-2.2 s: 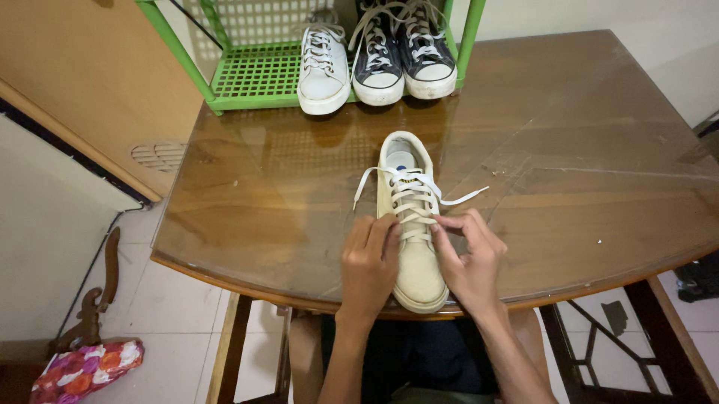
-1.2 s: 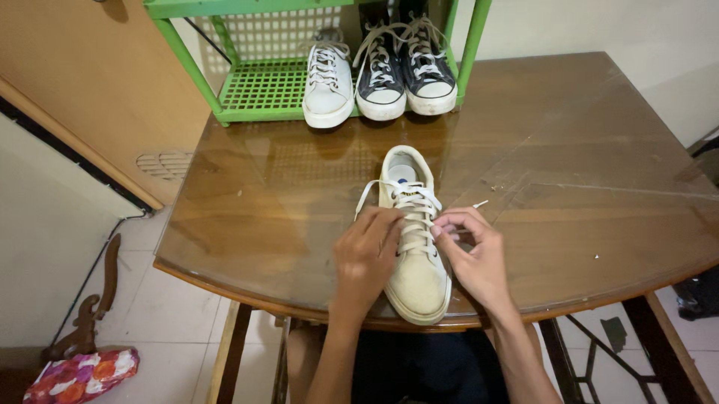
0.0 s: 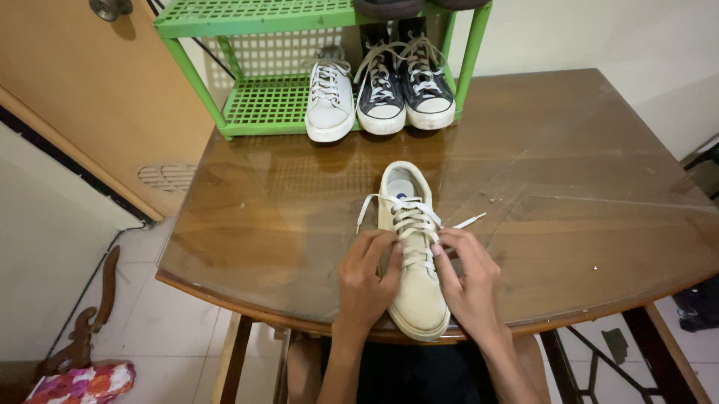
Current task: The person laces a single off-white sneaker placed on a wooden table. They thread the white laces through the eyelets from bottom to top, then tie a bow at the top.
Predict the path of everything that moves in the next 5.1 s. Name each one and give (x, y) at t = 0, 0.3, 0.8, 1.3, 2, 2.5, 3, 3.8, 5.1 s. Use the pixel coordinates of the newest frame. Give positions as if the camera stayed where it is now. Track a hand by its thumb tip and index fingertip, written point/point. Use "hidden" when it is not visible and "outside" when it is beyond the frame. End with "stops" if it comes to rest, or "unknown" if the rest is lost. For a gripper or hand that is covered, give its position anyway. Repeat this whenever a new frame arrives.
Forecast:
left hand: (397, 244)/(393, 238) (395, 243)/(393, 236) (396, 236)/(396, 226) (393, 236)/(390, 220) (394, 236)/(390, 226) (398, 238)/(394, 228) (397, 230)/(396, 215) (385, 220)/(387, 204) (388, 233)/(385, 220)
right hand: (435, 246)/(439, 237) (443, 245)/(440, 239) (434, 242)/(432, 228) (433, 240)/(433, 227) (438, 240)/(436, 228) (441, 236)/(437, 227) (435, 229)/(431, 214) (429, 227)/(428, 213) (439, 211)/(443, 203)

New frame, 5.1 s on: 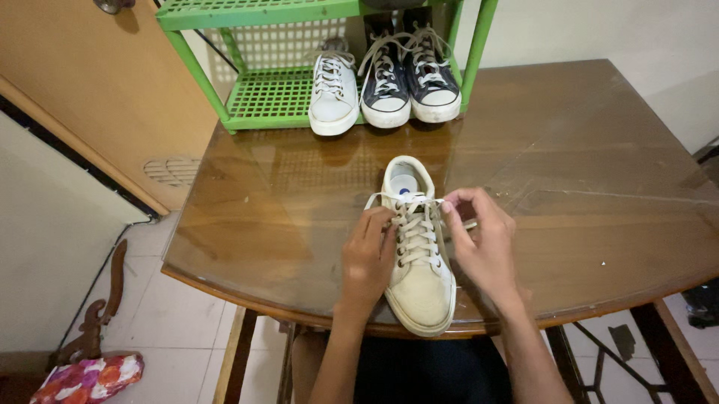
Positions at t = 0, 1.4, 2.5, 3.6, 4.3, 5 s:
left hand: (394, 227)/(392, 214) (396, 227)/(400, 210) (415, 175)/(416, 163) (399, 202)/(401, 188) (395, 208)/(395, 196) (396, 214)/(392, 207)
right hand: (446, 205)/(449, 197) (452, 228)/(446, 216) (435, 195)/(433, 179) (441, 202)/(447, 207) (443, 210)/(446, 205) (445, 208)/(446, 204)

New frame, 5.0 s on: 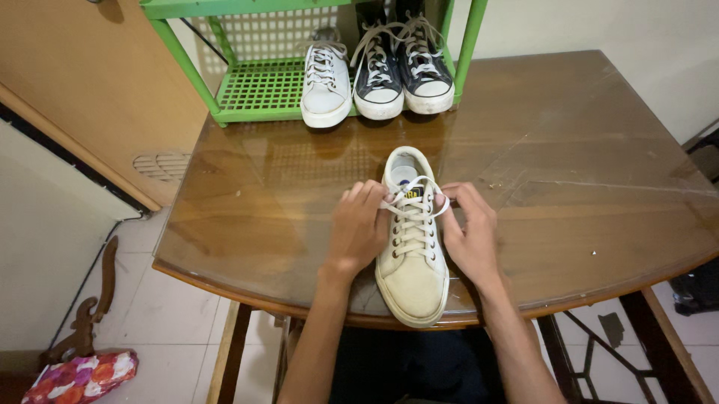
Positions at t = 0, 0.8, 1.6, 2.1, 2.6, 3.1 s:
left hand: (390, 204)/(386, 198) (333, 186)/(334, 174) (383, 191)/(380, 191) (349, 216)/(350, 207) (386, 190)/(399, 183) (407, 192)/(412, 179)
right hand: (439, 198)/(440, 194) (506, 192)/(511, 179) (436, 215)/(432, 221) (468, 195)/(476, 199) (425, 197)/(431, 207) (422, 193)/(425, 183)

